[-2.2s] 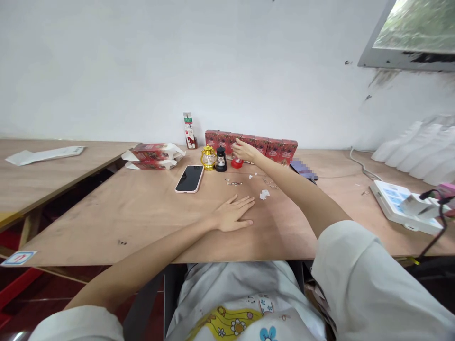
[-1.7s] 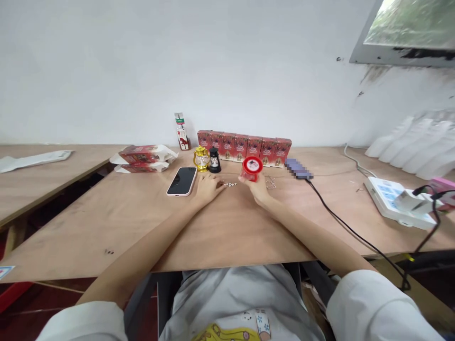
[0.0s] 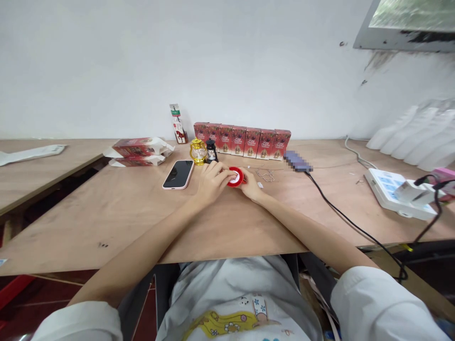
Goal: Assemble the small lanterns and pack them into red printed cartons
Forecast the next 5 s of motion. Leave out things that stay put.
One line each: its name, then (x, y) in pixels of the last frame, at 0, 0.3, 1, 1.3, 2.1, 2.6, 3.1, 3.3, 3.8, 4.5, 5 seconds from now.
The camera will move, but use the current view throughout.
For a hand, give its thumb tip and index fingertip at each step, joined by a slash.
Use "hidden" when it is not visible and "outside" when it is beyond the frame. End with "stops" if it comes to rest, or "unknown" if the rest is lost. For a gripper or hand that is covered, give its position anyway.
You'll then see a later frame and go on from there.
left hand: (233, 176)/(233, 175) (225, 166)/(225, 167) (218, 176)/(217, 178) (233, 175)/(232, 174) (232, 173)/(231, 173) (225, 176)/(225, 178) (225, 167)/(225, 167) (234, 171)/(235, 173) (235, 173)/(236, 174) (238, 186)/(241, 175) (236, 179)/(242, 172)
right hand: (229, 183)/(229, 171) (228, 184)/(230, 171) (232, 181)/(234, 169) (234, 184)/(231, 173) (233, 183)/(232, 171) (232, 181)/(236, 169) (232, 183)/(233, 170) (232, 184)/(231, 172) (231, 185)/(229, 172) (233, 182)/(231, 171) (246, 176)/(241, 166)

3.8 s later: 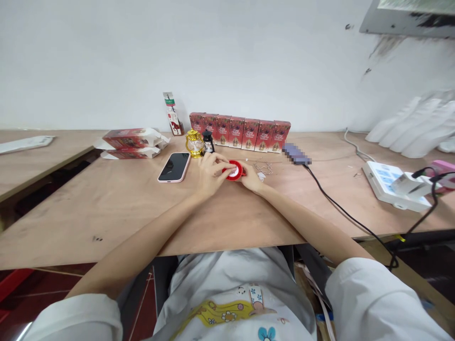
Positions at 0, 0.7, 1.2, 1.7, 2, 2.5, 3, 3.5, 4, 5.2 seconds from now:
small red lantern: (235, 171) (238, 169) (241, 164) (243, 160) (258, 152) (246, 158) (245, 160) (236, 165) stops
white battery cover: hidden hidden hidden hidden (251, 181) (246, 180) (241, 179) (233, 165) stops
left hand: (233, 166)/(234, 167) (236, 179)/(238, 168) (233, 172)/(239, 164) (238, 175)/(244, 160) (241, 183)/(250, 172) (244, 190)/(244, 189) (244, 185)/(243, 176) (235, 166)/(232, 158) (237, 165)/(234, 159) (236, 169)/(237, 156)
right hand: (229, 178)/(227, 165) (231, 175)/(229, 164) (243, 169)/(239, 159) (231, 168)/(231, 160) (243, 161)/(246, 156) (233, 168)/(238, 164) (241, 167)/(243, 159) (238, 169)/(236, 161) (237, 168)/(238, 160) (239, 168)/(240, 161)

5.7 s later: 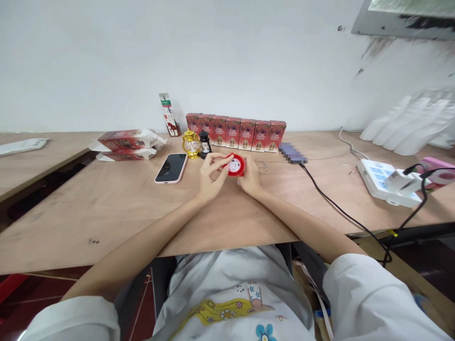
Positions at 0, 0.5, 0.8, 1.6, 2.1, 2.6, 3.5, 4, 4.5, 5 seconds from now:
left hand: (230, 167)/(234, 157) (229, 165)/(230, 162) (229, 165)/(229, 164) (228, 166)/(227, 167) (232, 166)/(229, 166) (235, 166)/(229, 163) (232, 167)/(224, 161) (233, 167)/(227, 164) (236, 169)/(229, 162) (231, 168)/(226, 167)

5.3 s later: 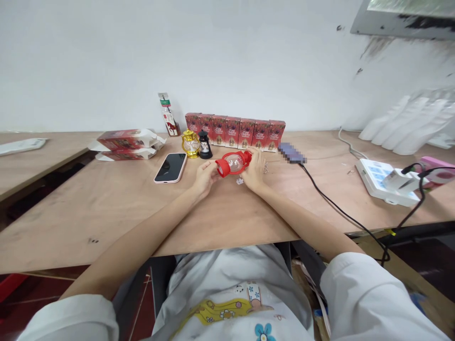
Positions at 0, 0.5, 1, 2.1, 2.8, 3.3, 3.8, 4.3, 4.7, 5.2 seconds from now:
small red lantern: (234, 164) (233, 164) (231, 165) (229, 159) (214, 157) (218, 162) (226, 170) (228, 172) (220, 165) (222, 169)
white battery cover: hidden hidden hidden (226, 157) (214, 155) (219, 161) (228, 170) (230, 173) (223, 164) (226, 169)
left hand: (221, 163)/(220, 164) (220, 165)/(220, 165) (219, 164)/(218, 165) (230, 173)/(221, 164) (225, 163)/(213, 154) (219, 167)/(215, 156) (226, 173)/(225, 162) (228, 175)/(228, 164) (218, 170)/(217, 160) (219, 173)/(222, 163)
right hand: (243, 166)/(244, 150) (245, 169)/(243, 151) (244, 169)/(237, 153) (233, 164)/(235, 156) (232, 167)/(232, 154) (242, 168)/(238, 160) (244, 166)/(239, 160) (242, 166)/(237, 163) (238, 162)/(236, 160) (231, 168)/(229, 167)

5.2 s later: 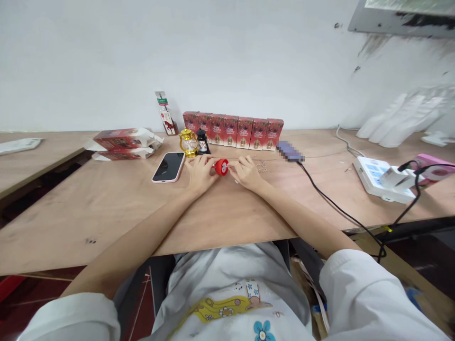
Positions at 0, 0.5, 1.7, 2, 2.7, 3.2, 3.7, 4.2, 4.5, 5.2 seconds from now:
small red lantern: (220, 168) (222, 168) (223, 166) (222, 167) (223, 167) (223, 167) (223, 168) (223, 166) (224, 167) (212, 161)
white battery cover: (224, 168) hidden (227, 165) (224, 167) (226, 166) (227, 165) (226, 168) (226, 166) (226, 167) (212, 161)
left hand: (218, 172)/(220, 162) (217, 172)/(222, 162) (222, 172)/(224, 160) (220, 170)/(223, 160) (222, 171)/(223, 160) (223, 173)/(223, 161) (222, 172)/(223, 161) (219, 171)/(222, 160) (218, 171)/(222, 160) (218, 167)/(210, 148)
right hand: (229, 167)/(227, 166) (230, 167)/(227, 165) (230, 165)/(229, 164) (231, 165)/(227, 165) (231, 166)/(229, 167) (232, 165)/(229, 166) (229, 165)/(227, 168) (228, 163)/(228, 164) (227, 163)/(228, 165) (236, 160)/(238, 159)

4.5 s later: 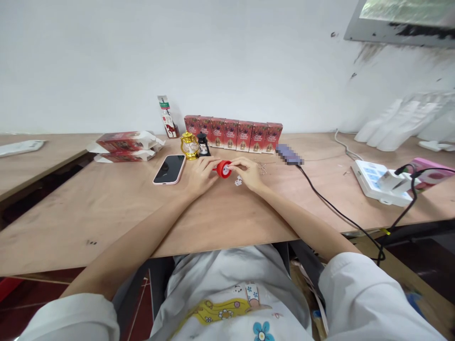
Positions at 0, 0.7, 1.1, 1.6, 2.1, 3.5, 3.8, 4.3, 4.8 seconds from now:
small red lantern: (224, 170) (213, 163) (203, 158) (204, 158) (205, 159) (207, 163) (210, 166) stops
white battery cover: (227, 170) (213, 163) (200, 157) hidden hidden hidden hidden hidden hidden
thin wire lantern handle: hidden hidden (250, 165) (254, 157) (227, 179) hidden (232, 167) stops
left hand: (218, 173)/(223, 163) (219, 169)/(211, 151) (211, 159)/(199, 150) (203, 154)/(193, 153) (199, 153)/(194, 156) (199, 155)/(197, 156) (204, 157)/(202, 158) (207, 158)/(206, 159) (207, 157)/(207, 159)
right hand: (228, 166)/(228, 168) (236, 163)/(238, 162) (256, 166)/(256, 167) (253, 150)/(252, 154) (224, 170)/(224, 174) (217, 196)/(215, 175) (221, 178)/(223, 160) stops

